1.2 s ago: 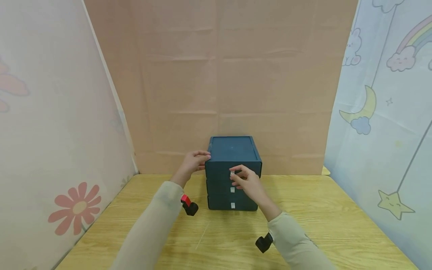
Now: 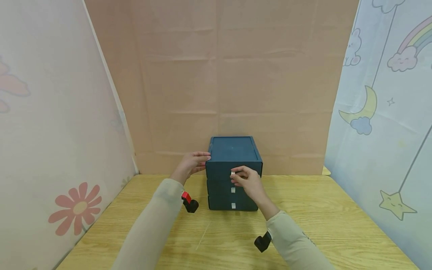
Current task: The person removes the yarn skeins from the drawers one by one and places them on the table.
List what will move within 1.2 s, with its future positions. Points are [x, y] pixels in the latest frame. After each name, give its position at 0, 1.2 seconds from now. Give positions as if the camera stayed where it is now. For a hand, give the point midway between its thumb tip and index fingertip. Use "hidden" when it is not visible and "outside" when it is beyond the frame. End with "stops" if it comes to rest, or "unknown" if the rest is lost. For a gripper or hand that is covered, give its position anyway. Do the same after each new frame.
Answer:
blue top drawer with white tab: [234, 173] [235, 182]
right hand: [235, 175] [236, 187]

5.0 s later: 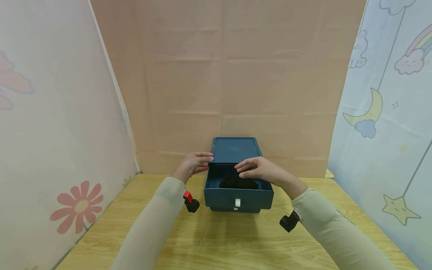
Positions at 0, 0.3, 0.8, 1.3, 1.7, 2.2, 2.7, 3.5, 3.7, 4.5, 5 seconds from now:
thick black yarn skein: [239, 184] [239, 184] [236, 181] [243, 163] [264, 144] [281, 154] [281, 183] [281, 204] [280, 202] [282, 204] [283, 204]
right hand: [241, 173] [241, 180] [240, 181] [250, 160] [273, 141] [292, 151] [291, 180] [289, 202] stops

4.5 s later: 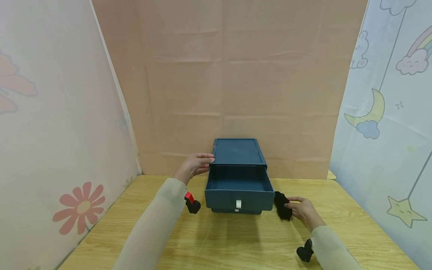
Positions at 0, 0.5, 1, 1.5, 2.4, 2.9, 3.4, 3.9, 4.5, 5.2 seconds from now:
slim black yarn skein: hidden hidden hidden hidden hidden hidden hidden hidden [247, 179] [283, 158]
right hand: [292, 204] [292, 204] [298, 191] [287, 161] [240, 190] [240, 197] [238, 194] [244, 195] [248, 174] [293, 156]

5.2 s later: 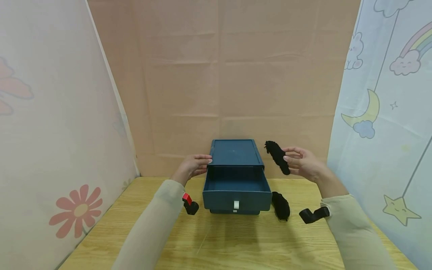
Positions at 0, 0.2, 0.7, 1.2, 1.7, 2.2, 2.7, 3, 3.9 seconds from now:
slim black yarn skein: [277, 157] [285, 163] [293, 188] [295, 202] [297, 209] stops
right hand: [287, 155] [295, 162] [304, 189] [307, 203] [307, 209] [305, 209] [305, 209] [305, 209] [310, 201]

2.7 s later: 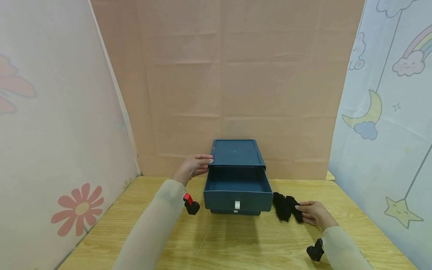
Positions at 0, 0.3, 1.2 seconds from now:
right hand: [303, 208] [303, 208] [309, 201]

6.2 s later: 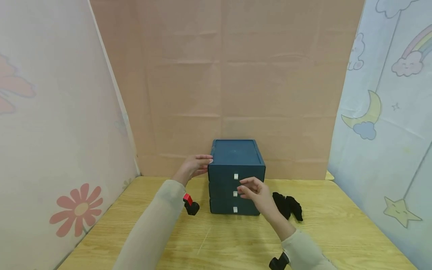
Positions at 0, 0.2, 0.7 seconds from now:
blue middle drawer with white tab: [236, 191] [236, 191] [248, 200]
right hand: [244, 187] [243, 195] [243, 201]

